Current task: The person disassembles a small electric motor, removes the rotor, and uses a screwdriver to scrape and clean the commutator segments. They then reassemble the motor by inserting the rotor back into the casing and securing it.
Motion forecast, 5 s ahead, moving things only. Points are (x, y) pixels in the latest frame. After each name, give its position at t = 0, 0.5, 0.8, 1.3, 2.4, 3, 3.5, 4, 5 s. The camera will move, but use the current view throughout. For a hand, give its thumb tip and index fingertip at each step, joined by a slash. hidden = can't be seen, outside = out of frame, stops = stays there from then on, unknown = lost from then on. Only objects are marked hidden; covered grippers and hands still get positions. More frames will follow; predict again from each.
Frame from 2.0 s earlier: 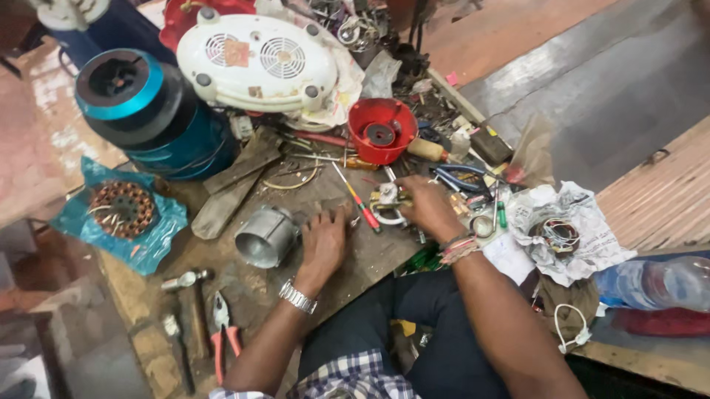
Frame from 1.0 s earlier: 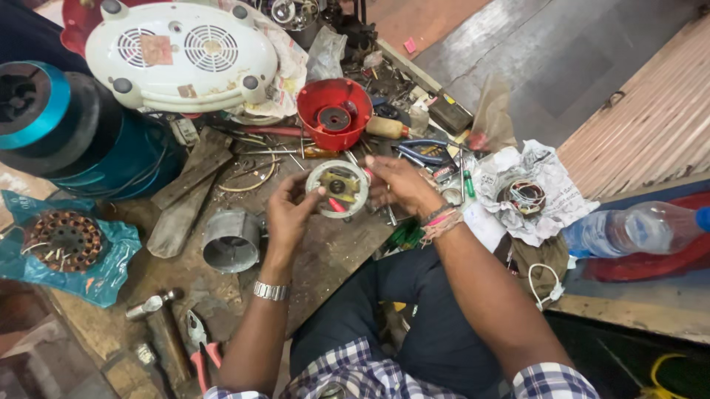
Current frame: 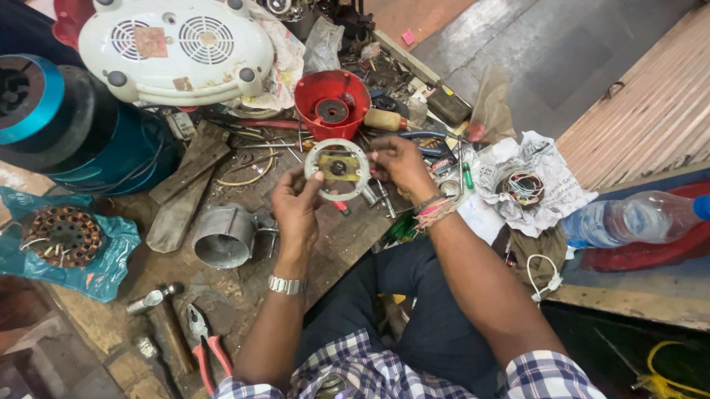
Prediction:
round metal motor end bracket: (337, 170) (349, 161) (354, 157) (351, 154) (360, 150) (350, 160) (348, 160) (348, 171) (307, 171)
left hand: (318, 175)/(312, 165) (311, 174)/(315, 175) (311, 178)/(312, 186) (335, 182)/(330, 168) (343, 156)/(338, 144) (296, 156)/(289, 150) (240, 160)/(235, 155) (305, 178)/(289, 154) (285, 176)/(288, 175)
right hand: (374, 152)/(371, 146) (361, 160)/(359, 151) (370, 152)/(364, 145) (367, 148)/(361, 148) (377, 141)/(361, 150) (370, 150)/(356, 159) (367, 148)/(357, 153) (362, 161)/(362, 153) (359, 165)/(359, 153)

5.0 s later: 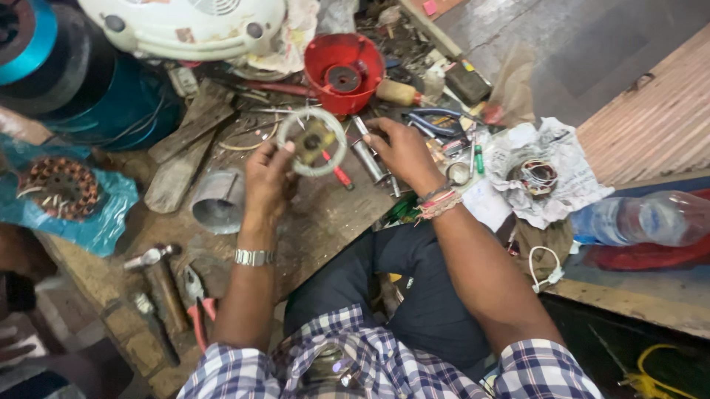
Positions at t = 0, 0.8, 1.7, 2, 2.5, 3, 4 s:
round metal motor end bracket: (312, 142) (265, 135) (253, 134) (270, 140) (285, 144) (329, 163) (341, 177)
small piece of yellow-brown sandpaper: hidden hidden (310, 161) (316, 163) (347, 125) (372, 131) (362, 155)
left hand: (289, 145)/(292, 144) (245, 147)/(243, 137) (233, 150)/(237, 145) (252, 155)/(249, 144) (266, 153)/(266, 149) (313, 163)/(315, 160) (338, 194)/(314, 176)
right hand: (366, 140)/(367, 127) (311, 178)/(311, 171) (321, 162)/(320, 156) (329, 157)/(331, 152) (368, 125)/(372, 110) (394, 123)/(392, 117) (365, 145)/(368, 136)

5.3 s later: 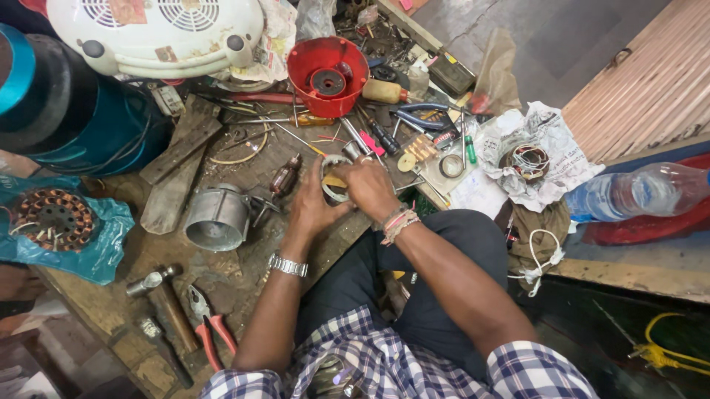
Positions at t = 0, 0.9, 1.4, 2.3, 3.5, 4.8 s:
left hand: (350, 204)/(316, 154) (346, 200)/(313, 156) (350, 202)/(316, 157) (352, 201)/(317, 155) (335, 208)/(320, 147) (334, 209)/(322, 147)
right hand: (347, 184)/(330, 170) (337, 183)/(323, 175) (344, 189)/(329, 175) (342, 188)/(327, 176) (353, 186)/(345, 151) (330, 187)/(332, 176)

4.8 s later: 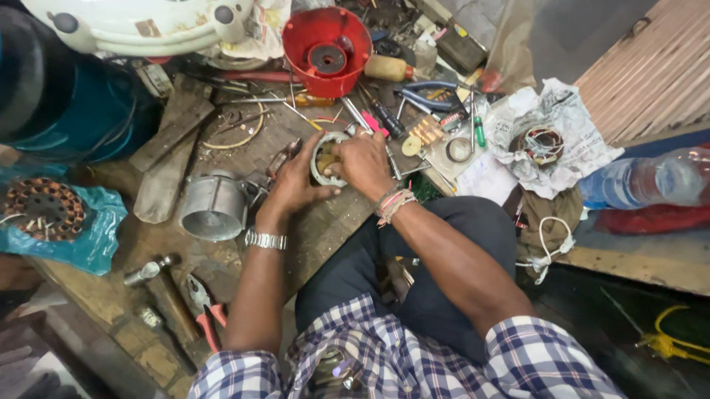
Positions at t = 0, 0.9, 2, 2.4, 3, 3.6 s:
small piece of yellow-brown sandpaper: (330, 162) (334, 162) (333, 162) (331, 161) (332, 161) (361, 142)
left hand: (336, 195)/(322, 130) (336, 195)/(320, 128) (335, 194)/(319, 128) (335, 195)/(320, 128) (335, 194)/(321, 126) (348, 183)/(313, 131)
right hand: (331, 172)/(333, 160) (338, 164)/(341, 158) (339, 168)/(335, 156) (337, 168)/(337, 156) (341, 163)/(339, 153) (350, 141)/(365, 134)

